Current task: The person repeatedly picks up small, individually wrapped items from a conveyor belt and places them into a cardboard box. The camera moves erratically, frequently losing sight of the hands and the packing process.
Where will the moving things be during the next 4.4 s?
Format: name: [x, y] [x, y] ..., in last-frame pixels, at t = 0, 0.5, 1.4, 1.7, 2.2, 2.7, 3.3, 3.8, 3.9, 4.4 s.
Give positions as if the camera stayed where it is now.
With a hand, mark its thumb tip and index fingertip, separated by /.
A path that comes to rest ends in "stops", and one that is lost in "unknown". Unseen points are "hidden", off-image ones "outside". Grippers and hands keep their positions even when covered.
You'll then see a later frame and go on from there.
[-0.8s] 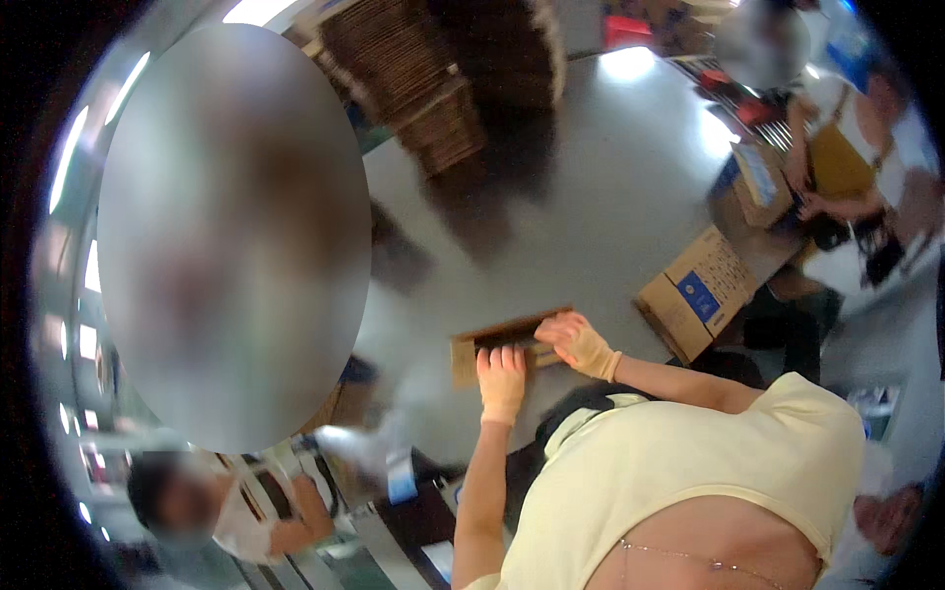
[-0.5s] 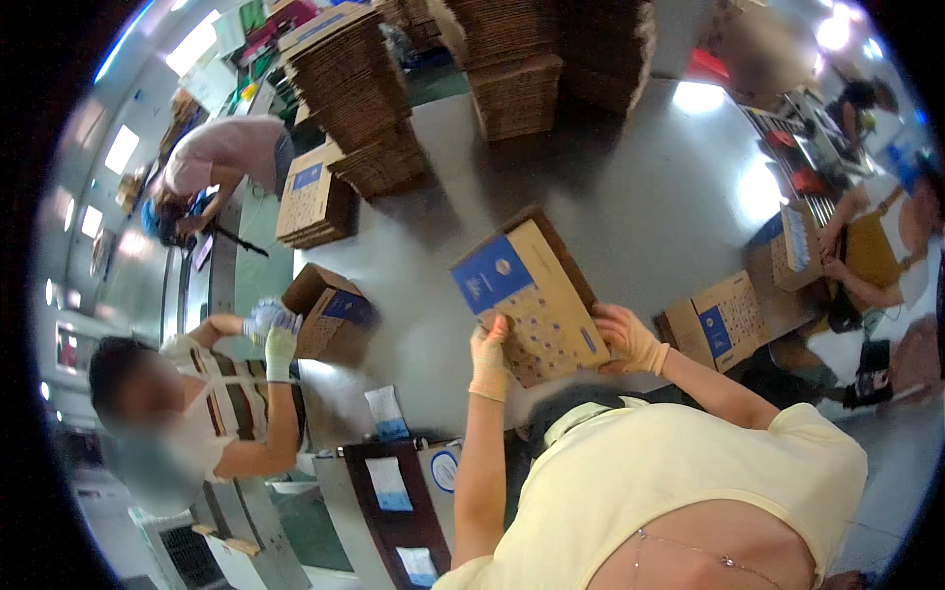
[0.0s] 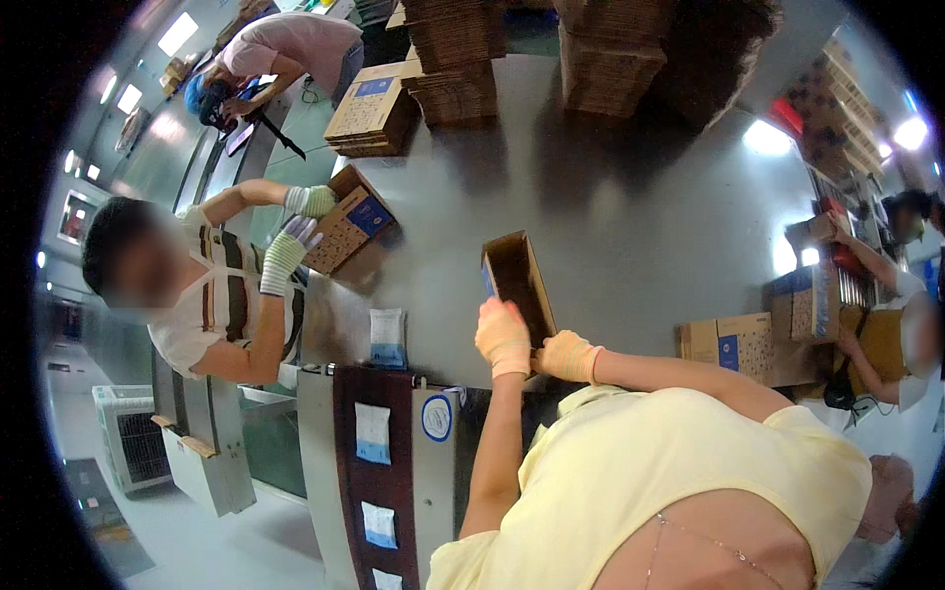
open brown cardboard box with blue label: [517, 295] [507, 299] [499, 298] [499, 295] [503, 292] [524, 333] [536, 466] [512, 476] [509, 472] [496, 467]
left hand: [511, 301]/[492, 309] [492, 320]/[472, 298] outside outside outside/[738, 555] [471, 473]/[450, 459] [470, 553]/[441, 541] unknown
right hand: [550, 366]/[547, 365] [550, 362]/[547, 360] [541, 352]/[538, 350] [542, 353]/[539, 349] [540, 364]/[539, 359] [562, 394]/[559, 391] [581, 526]/[574, 520] [552, 537]/[548, 531] [550, 534]/[546, 528] [541, 529]/[534, 522]

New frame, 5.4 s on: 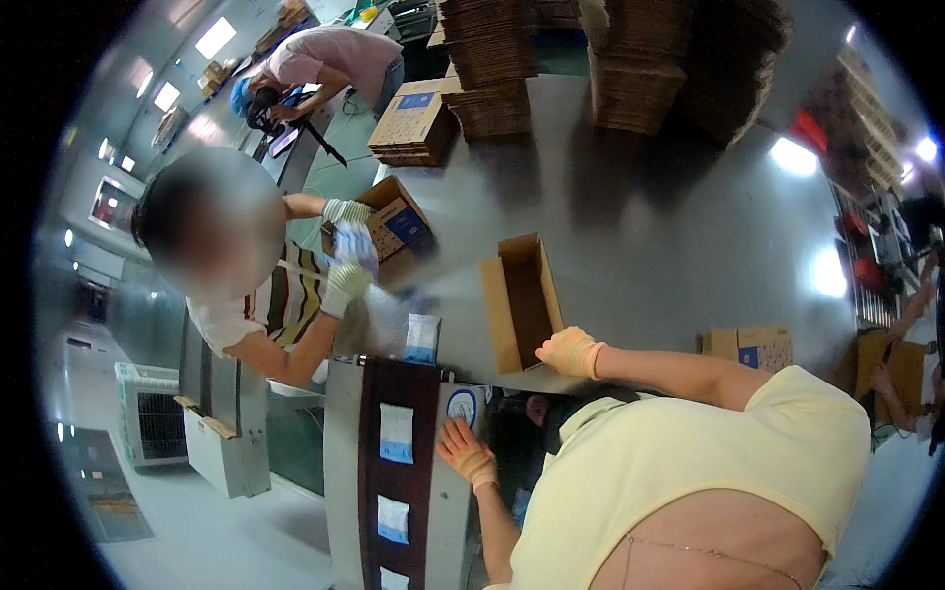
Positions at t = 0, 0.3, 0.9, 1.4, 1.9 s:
white and blue packets: hidden outside outside [400, 472] [417, 320]
left hand: [483, 446]/[458, 419] [484, 438]/[459, 413] [487, 428]/[462, 405] [397, 475]/[381, 470] [424, 329]/[408, 327]

